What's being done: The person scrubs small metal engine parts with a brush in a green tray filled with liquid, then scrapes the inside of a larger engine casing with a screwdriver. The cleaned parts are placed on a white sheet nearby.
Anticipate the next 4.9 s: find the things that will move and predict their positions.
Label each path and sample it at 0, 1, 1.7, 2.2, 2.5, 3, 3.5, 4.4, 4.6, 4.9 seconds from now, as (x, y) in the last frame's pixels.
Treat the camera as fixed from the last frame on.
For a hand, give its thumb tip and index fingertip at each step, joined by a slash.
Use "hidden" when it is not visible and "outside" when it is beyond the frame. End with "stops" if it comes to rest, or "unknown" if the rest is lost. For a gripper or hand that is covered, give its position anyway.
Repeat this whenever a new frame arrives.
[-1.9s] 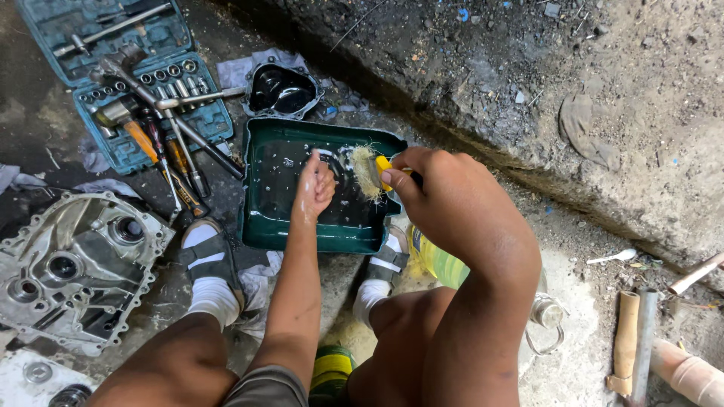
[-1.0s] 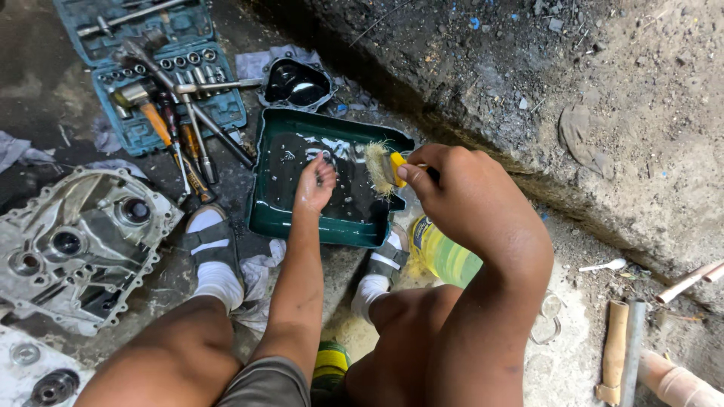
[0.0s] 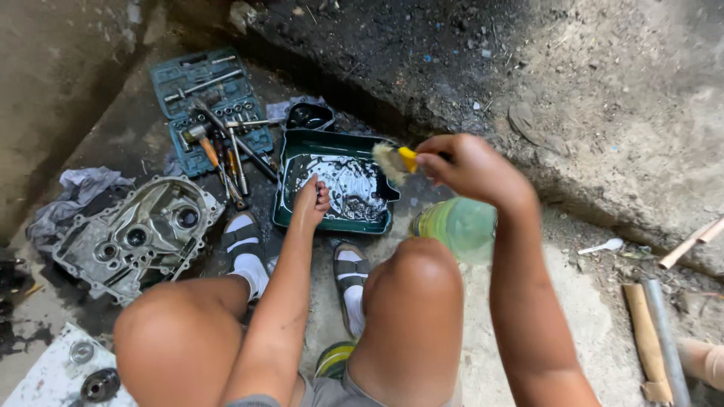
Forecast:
yellow-handled paintbrush: (403, 161) (363, 196) (362, 196) (359, 195) (358, 198) (342, 215) (328, 215) (328, 220) (337, 224) (353, 200)
handful of small metal engine parts: (319, 196) (329, 219) (326, 221) (318, 216) (319, 212) hidden hidden hidden hidden (303, 222)
left hand: (320, 163)/(327, 177) (329, 200)/(340, 207) (325, 202)/(336, 207) (316, 198)/(327, 201) (316, 197)/(327, 199) (330, 194)/(343, 196) (313, 192)/(329, 197) (322, 206)/(322, 210) (322, 203)/(317, 218) (308, 204)/(307, 217)
right hand: (422, 161)/(419, 157) (358, 203)/(366, 185) (355, 205)/(362, 193) (352, 201)/(359, 184) (353, 208)/(360, 188) (347, 231)/(347, 215) (333, 222)/(334, 212) (327, 235)/(324, 231) (349, 230)/(344, 240) (355, 206)/(362, 189)

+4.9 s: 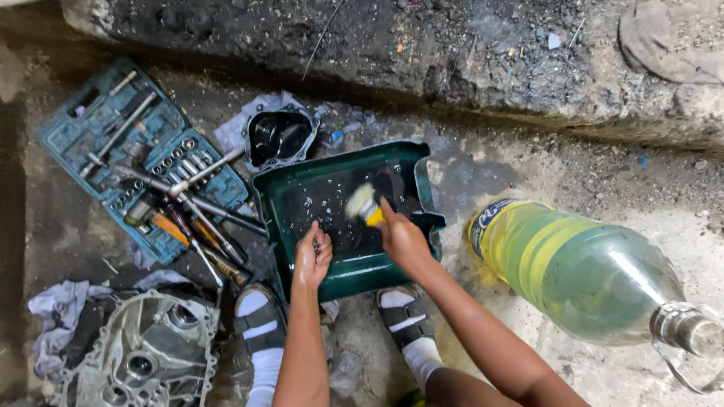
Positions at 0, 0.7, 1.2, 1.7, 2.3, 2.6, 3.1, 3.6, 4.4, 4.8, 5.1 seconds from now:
yellow-handled paintbrush: (372, 213) (375, 205) (347, 248) (345, 257) (351, 245) (365, 229) (371, 226) (346, 243) (349, 244) (359, 254) (371, 253)
handful of small metal engine parts: (318, 246) (318, 246) hidden hidden hidden hidden (314, 230) hidden hidden hidden hidden
left hand: (316, 220)/(320, 238) (307, 224)/(321, 225) (317, 204)/(335, 210) (339, 221)/(338, 240) (326, 208)/(338, 223) (332, 209)/(339, 223) (298, 213)/(320, 202) (321, 212)/(337, 220) (329, 212)/(340, 223) (350, 221)/(346, 243) (341, 215)/(339, 236)
right hand: (378, 220)/(380, 192) (371, 222)/(372, 188) (356, 275)/(350, 239) (343, 262)/(335, 257) (363, 248)/(355, 254) (372, 239)/(374, 244) (376, 239)/(374, 233) (356, 246)/(350, 251) (357, 250)/(352, 257) (370, 266)/(374, 254) (379, 268)/(384, 263)

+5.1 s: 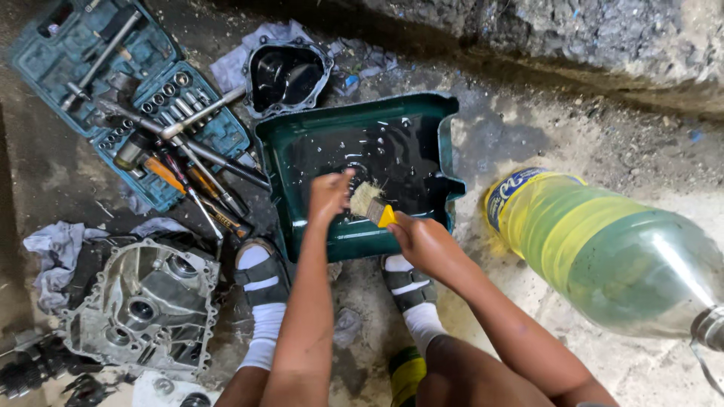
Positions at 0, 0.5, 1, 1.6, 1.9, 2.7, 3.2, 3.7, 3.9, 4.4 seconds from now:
yellow-handled paintbrush: (381, 213) (384, 177) (365, 198) (356, 208) (372, 207) (384, 200) (358, 204) (358, 210) (362, 201) (373, 213)
left hand: (350, 168)/(346, 190) (307, 175)/(329, 165) (336, 170)/(355, 180) (324, 162)/(338, 177) (348, 172)/(351, 191) (304, 174)/(317, 171) (329, 174)/(341, 181) (337, 172)/(340, 188) (333, 176)/(342, 178) (334, 161)/(339, 185)
right hand: (390, 228)/(395, 223) (394, 199)/(394, 175) (382, 205)/(377, 207) (372, 219)/(371, 210) (385, 218)/(387, 234) (387, 216)/(397, 210) (366, 216)/(358, 224) (362, 216)/(370, 221) (371, 201)/(359, 214) (386, 229)/(388, 228)

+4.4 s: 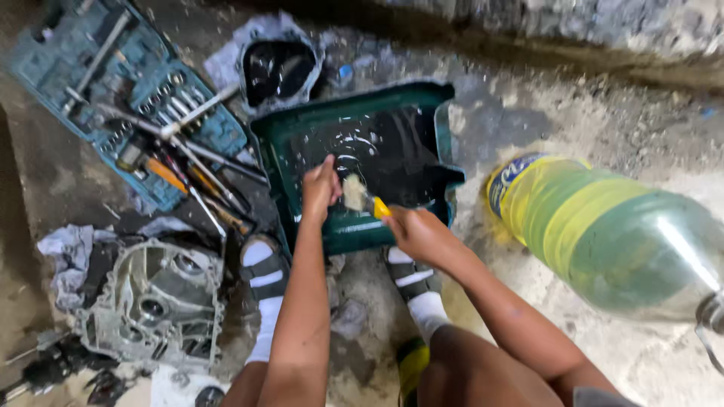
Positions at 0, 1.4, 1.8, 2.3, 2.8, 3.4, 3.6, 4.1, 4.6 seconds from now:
yellow-handled paintbrush: (373, 205) (363, 205) (403, 139) (361, 194) (365, 204) (374, 200) (377, 201) (385, 195) (404, 163)
handful of small metal engine parts: hidden hidden hidden hidden hidden hidden (332, 192) (336, 182) (321, 180)
left hand: (333, 154)/(340, 178) (342, 168)/(343, 185) (312, 170)/(331, 177) (335, 167)/(353, 172) (351, 164)/(350, 191) (342, 169)/(352, 177) (333, 177)/(344, 178) (358, 182)/(355, 180) (304, 174)/(328, 156)
right hand: (387, 220)/(389, 219) (376, 224)/(380, 213) (411, 177)/(413, 143) (371, 200)/(377, 214) (376, 220)/(377, 215) (389, 214)/(378, 208) (399, 211)/(384, 211) (402, 207)/(392, 201) (409, 188)/(414, 175)

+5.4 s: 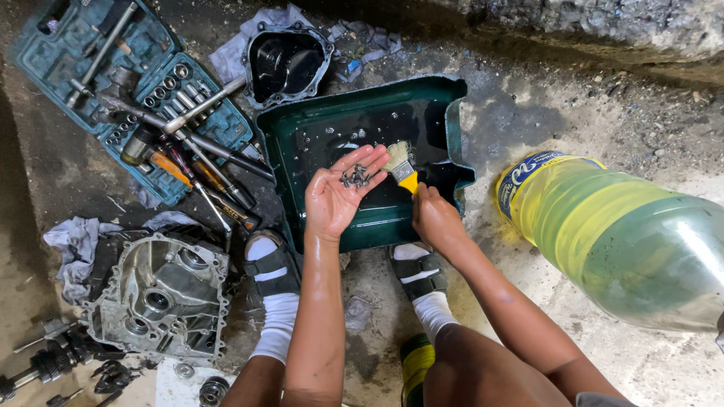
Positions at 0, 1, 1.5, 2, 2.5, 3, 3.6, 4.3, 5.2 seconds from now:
yellow-handled paintbrush: (406, 176) (385, 200) (383, 207) (394, 189) (381, 206) (365, 220) (368, 233) (377, 218) (393, 176)
handful of small metal engine parts: (355, 176) hidden hidden hidden hidden (356, 182) (360, 183) hidden (345, 202)
left hand: (336, 172)/(369, 148) (326, 155)/(331, 170) (363, 163)/(371, 164) (359, 167)/(366, 166) (332, 162)/(335, 180) (352, 165)/(357, 177) (358, 162)/(362, 178) (355, 157)/(355, 178) (343, 178)/(347, 194)
right hand: (414, 196)/(419, 184) (402, 221)/(400, 211) (402, 237)/(402, 221) (411, 223)/(413, 200) (398, 236)/(391, 203) (389, 254)/(379, 219) (391, 271)/(384, 233) (400, 257)/(396, 219) (392, 201)/(391, 201)

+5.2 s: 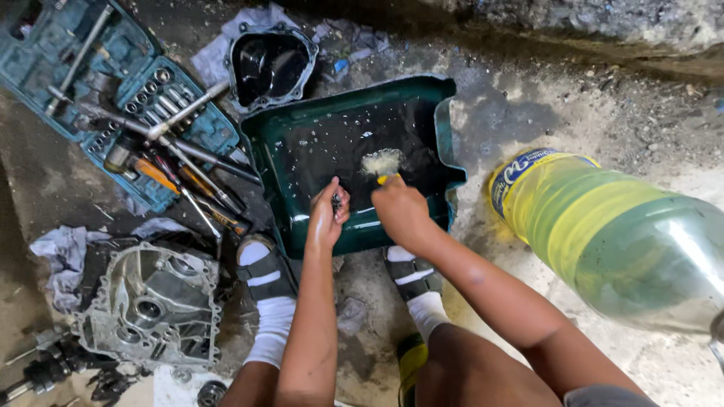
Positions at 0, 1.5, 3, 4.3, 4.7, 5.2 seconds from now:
yellow-handled paintbrush: (384, 175) (348, 239) (358, 235) (392, 167) stops
handful of small metal engine parts: (336, 202) hidden hidden (342, 204) (342, 204) (324, 218)
left hand: (334, 178)/(338, 194) (341, 153)/(343, 179) (346, 165)/(359, 168) (339, 173)/(341, 192) (333, 174)/(345, 179) (303, 208)/(337, 191)
right hand: (383, 202)/(382, 201) (372, 272)/(365, 236) (387, 268)/(380, 235) (401, 191)/(401, 162) (382, 178)/(386, 171) (383, 188)/(389, 168)

